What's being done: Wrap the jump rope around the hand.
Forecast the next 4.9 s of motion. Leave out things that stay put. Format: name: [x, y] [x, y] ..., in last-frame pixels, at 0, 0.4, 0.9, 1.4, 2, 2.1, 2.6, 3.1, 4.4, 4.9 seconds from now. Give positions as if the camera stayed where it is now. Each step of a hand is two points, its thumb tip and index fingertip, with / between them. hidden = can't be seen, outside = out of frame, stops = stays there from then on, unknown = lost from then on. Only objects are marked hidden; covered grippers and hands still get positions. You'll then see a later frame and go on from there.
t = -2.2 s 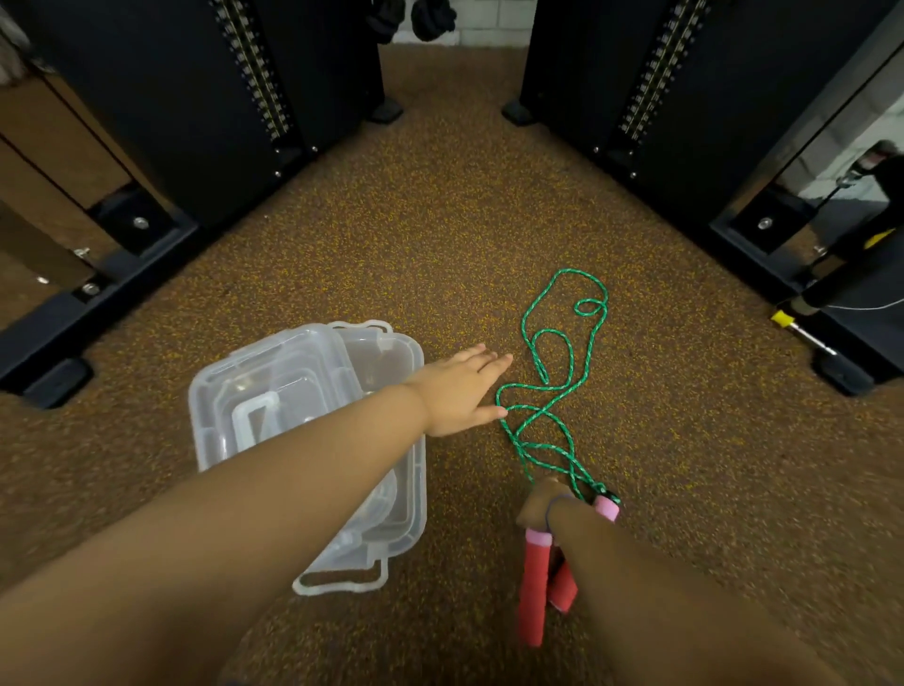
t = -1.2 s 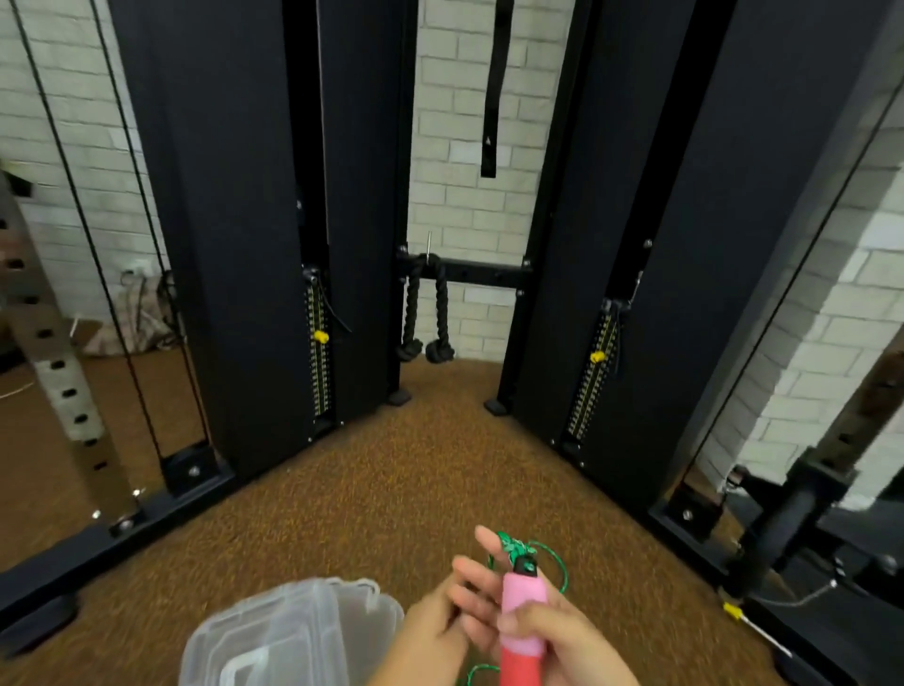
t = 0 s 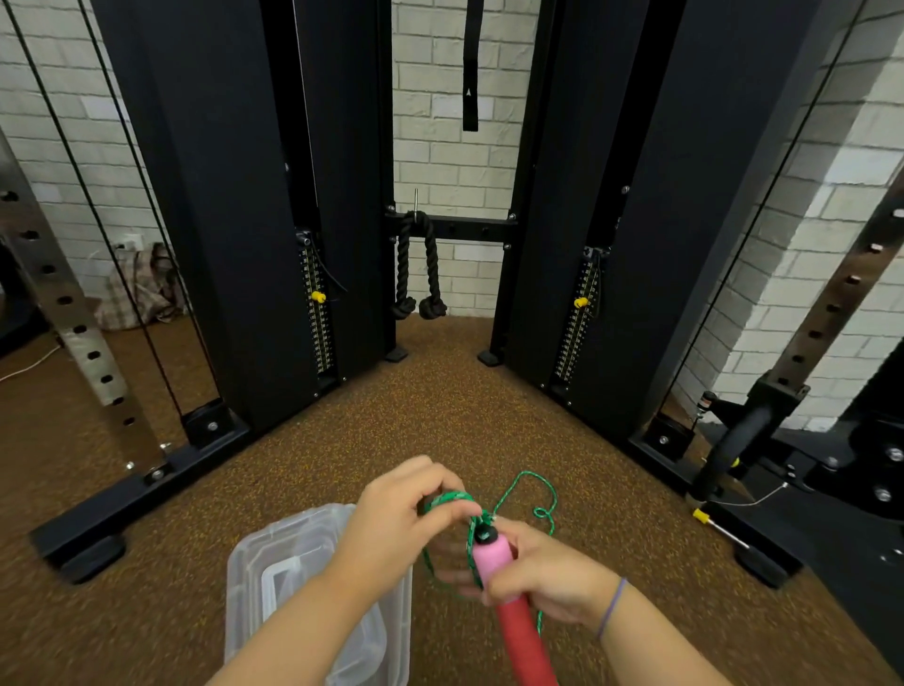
green jump rope with red and pink handles: [493, 559] [524, 573] [547, 546] [584, 508] [594, 493] [587, 493] [587, 500] [511, 547] [555, 516] [542, 517]
left hand: [480, 505]/[467, 503] [461, 466]/[466, 467] [491, 497]/[502, 519] [474, 500]/[503, 480] [492, 510]/[525, 500] [492, 511]/[525, 500] [478, 504]/[501, 509] [464, 469]/[479, 516] [495, 525]/[520, 525] [483, 541]/[498, 543]
right hand: [482, 613]/[437, 536] [500, 574]/[420, 550] [512, 523]/[446, 456] [557, 475]/[515, 407] [551, 439]/[518, 374] [545, 437]/[519, 364] [578, 501]/[545, 383] [506, 599]/[459, 570] [525, 497]/[483, 407] [536, 515]/[489, 407]

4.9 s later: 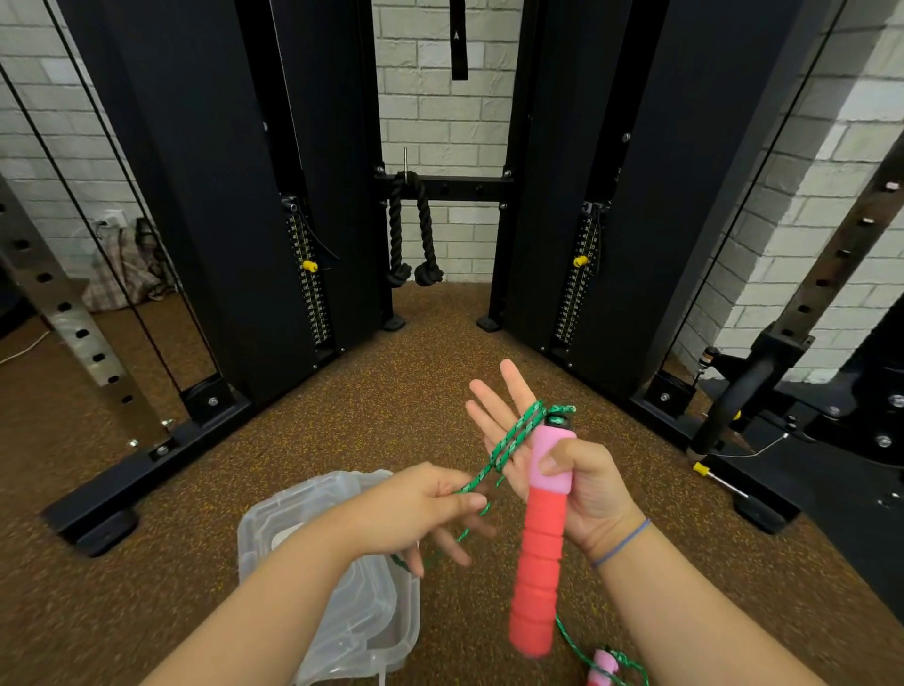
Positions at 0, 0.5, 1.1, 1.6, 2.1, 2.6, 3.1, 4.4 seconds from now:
green jump rope with red and pink handles: [545, 474] [513, 497] [498, 569] [536, 490] [545, 465] [517, 492] [496, 541] [546, 462]
left hand: [486, 500]/[502, 501] [491, 483]/[498, 527] [471, 462]/[454, 508] [447, 467]/[459, 497] [457, 482]/[485, 492] [471, 516]/[497, 534] [453, 484]/[473, 519] [486, 497]/[499, 523]
right hand: [540, 471]/[488, 366] [507, 536]/[438, 456] [508, 609]/[392, 594] [510, 479]/[447, 396] [545, 460]/[517, 358] [509, 531]/[452, 421] [504, 600]/[438, 557] [550, 457]/[506, 374]

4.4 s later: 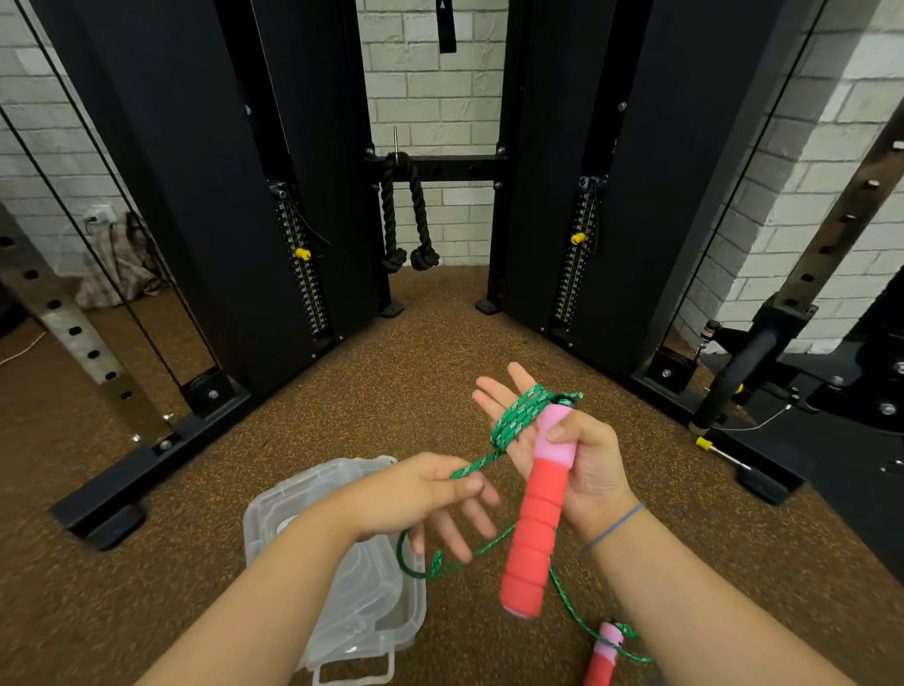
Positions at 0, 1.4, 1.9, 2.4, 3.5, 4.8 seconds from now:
green jump rope with red and pink handles: [544, 441] [521, 501] [526, 483] [553, 440] [510, 515] [548, 485]
left hand: [485, 478]/[498, 503] [463, 448]/[486, 468] [481, 483]/[516, 467] [492, 500]/[520, 500] [473, 465]/[468, 494] [492, 444]/[498, 468]
right hand: [547, 436]/[502, 354] [524, 530]/[434, 500] [507, 478]/[418, 413] [560, 435]/[497, 360] [521, 547]/[449, 517] [542, 500]/[489, 475]

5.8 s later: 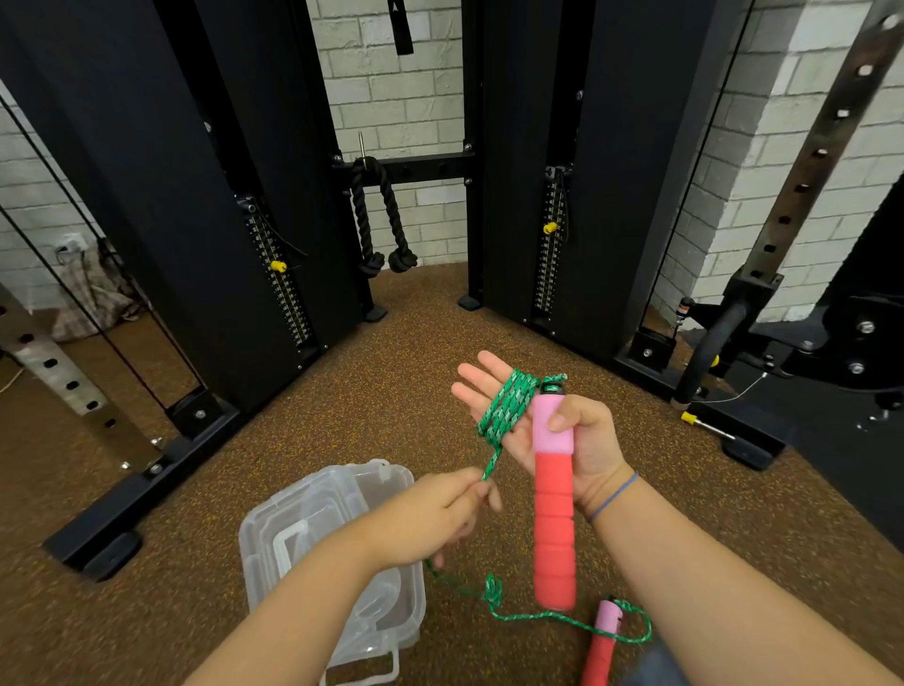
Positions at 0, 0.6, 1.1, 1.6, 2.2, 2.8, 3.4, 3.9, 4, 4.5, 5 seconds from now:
green jump rope with red and pink handles: [537, 424] [525, 429] [485, 509] [495, 499] [519, 443] [497, 459] [485, 511] [494, 502] [497, 492] [518, 445] [519, 431]
left hand: [487, 481]/[498, 510] [472, 487]/[480, 523] [466, 479]/[446, 483] [440, 448]/[438, 506] [467, 477]/[492, 473] [463, 495]/[490, 504] [450, 459]/[449, 486] [453, 434]/[442, 483] [454, 438]/[443, 490] [471, 466]/[477, 507] [469, 477]/[468, 511]
right hand: [533, 417]/[474, 358] [521, 448]/[465, 371] [498, 543]/[441, 531] [519, 537]/[473, 533] [508, 438]/[439, 373] [494, 499]/[437, 420] [501, 545]/[455, 559] [509, 526]/[434, 530] [507, 502]/[426, 503] [519, 439]/[449, 366] [534, 438]/[469, 354]

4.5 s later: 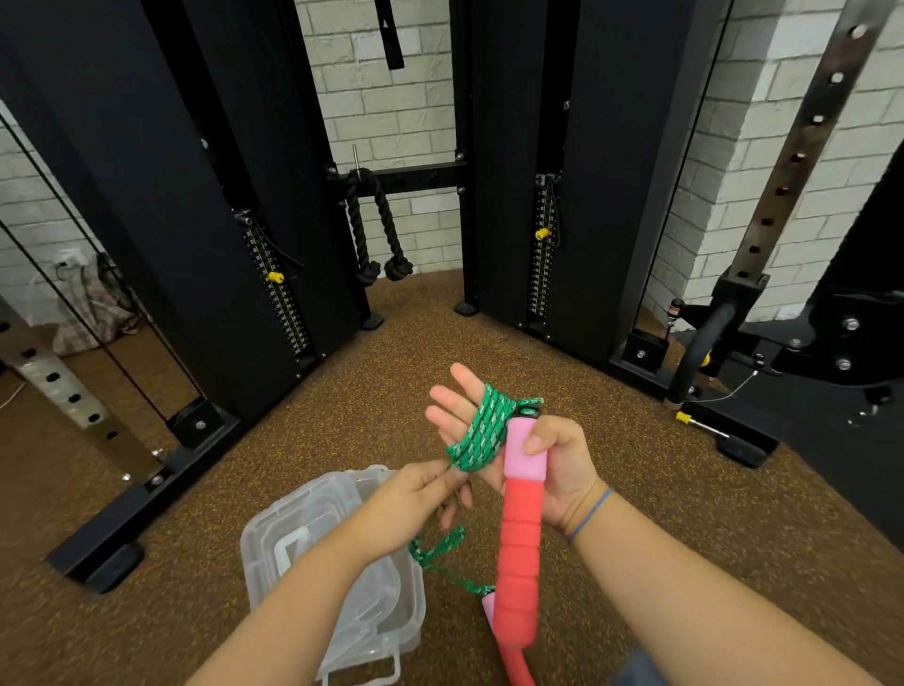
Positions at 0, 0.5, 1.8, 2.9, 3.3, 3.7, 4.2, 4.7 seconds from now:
green jump rope with red and pink handles: [508, 446] [509, 432] [496, 450] [596, 401] [545, 367] [552, 335] [626, 351] [596, 366]
left hand: [464, 467]/[470, 506] [462, 478]/[462, 510] [451, 475]/[462, 469] [472, 554]/[484, 580] [503, 497]/[519, 493] [454, 407]/[466, 445] [474, 514]/[467, 548] [447, 566]/[429, 578]
right hand: [507, 438]/[441, 371] [522, 438]/[460, 359] [504, 484]/[515, 481] [613, 374]/[614, 361] [532, 386]/[519, 377] [528, 363]/[521, 348] [624, 333]/[638, 322] [592, 347]/[610, 331]

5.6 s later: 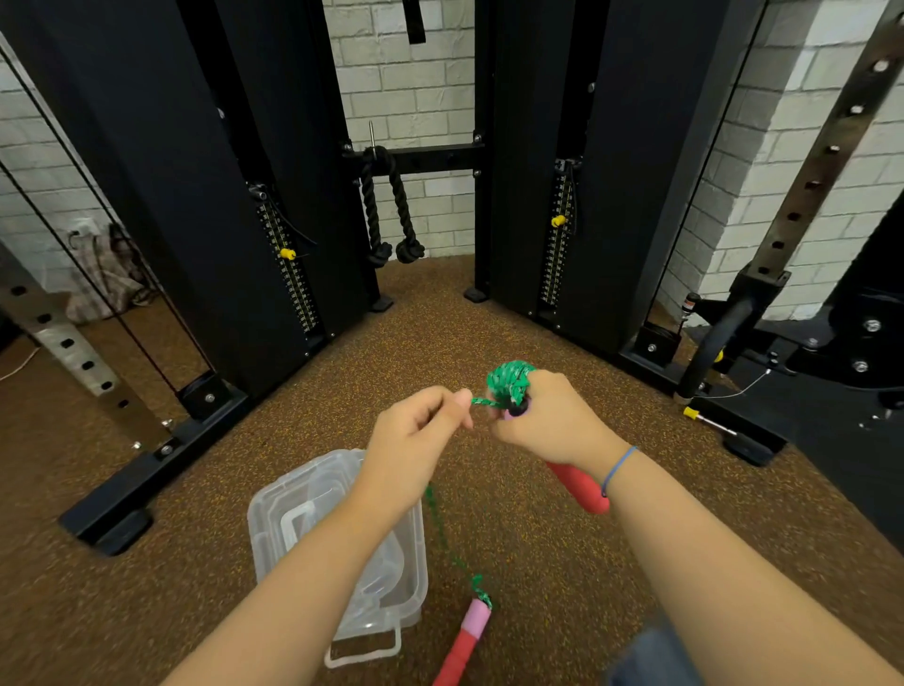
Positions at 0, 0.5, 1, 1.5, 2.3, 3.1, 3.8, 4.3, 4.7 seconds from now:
green jump rope with red and pink handles: [511, 396] [494, 464] [507, 435] [521, 410] [499, 447] [498, 486] [532, 440] [559, 397] [508, 431]
left hand: [469, 397]/[469, 432] [438, 399]/[445, 445] [460, 438]/[467, 457] [478, 483]/[508, 454] [476, 464]/[497, 482] [466, 429]/[471, 459] [479, 473]/[500, 481] [478, 469]/[499, 477] [481, 450]/[494, 488]
right hand: [493, 429]/[491, 427] [493, 494]/[420, 455] [496, 434]/[437, 360] [538, 424]/[468, 338] [500, 496]/[449, 440] [512, 534]/[487, 533] [520, 459]/[432, 386] [574, 406]/[502, 323] [499, 478]/[441, 415]

